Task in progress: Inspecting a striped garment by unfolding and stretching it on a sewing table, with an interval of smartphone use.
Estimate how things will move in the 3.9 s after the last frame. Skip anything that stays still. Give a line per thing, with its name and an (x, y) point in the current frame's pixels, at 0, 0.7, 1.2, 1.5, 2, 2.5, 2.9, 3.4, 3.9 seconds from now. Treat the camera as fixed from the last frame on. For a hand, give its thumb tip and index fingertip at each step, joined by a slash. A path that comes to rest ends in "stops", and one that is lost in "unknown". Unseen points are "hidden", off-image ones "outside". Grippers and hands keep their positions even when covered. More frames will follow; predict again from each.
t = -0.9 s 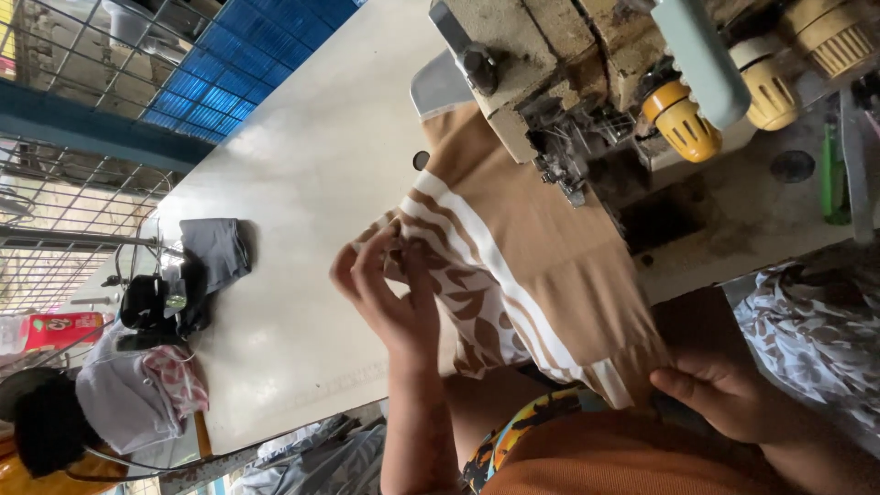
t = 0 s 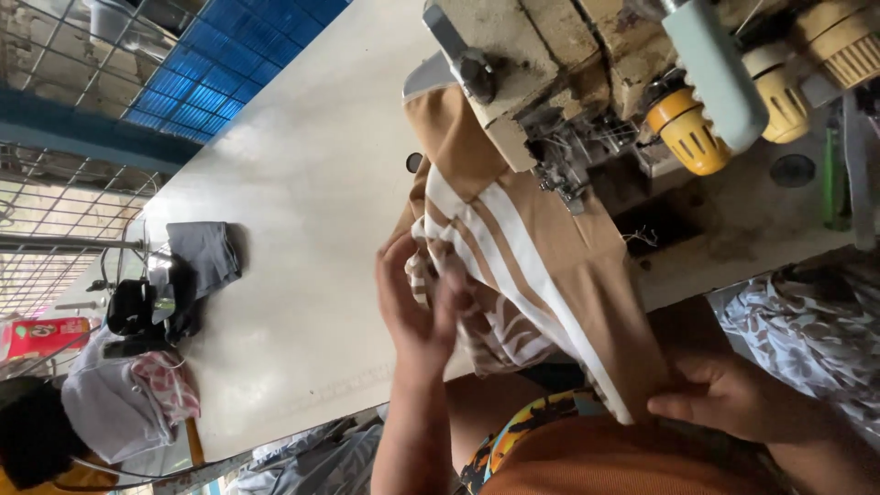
tan garment with white stripes and leaf print: (516, 261) (523, 262) (519, 265) (527, 272) (523, 271) (519, 279) (521, 271) (527, 270) (522, 261)
left hand: (459, 281)/(423, 241) (461, 307)/(417, 287) (408, 288)/(388, 281) (536, 325)/(489, 294) (494, 312)/(419, 284) (399, 323)/(347, 295) (473, 321)/(456, 316) (528, 336)/(489, 297) (522, 343)/(450, 288)
right hand: (657, 409)/(635, 377) (659, 413)/(632, 410) (667, 406)/(640, 414) (666, 410)/(636, 411) (661, 411)/(633, 409) (662, 406)/(636, 403) (664, 402)/(635, 390) (671, 402)/(638, 385) (661, 411)/(632, 405)

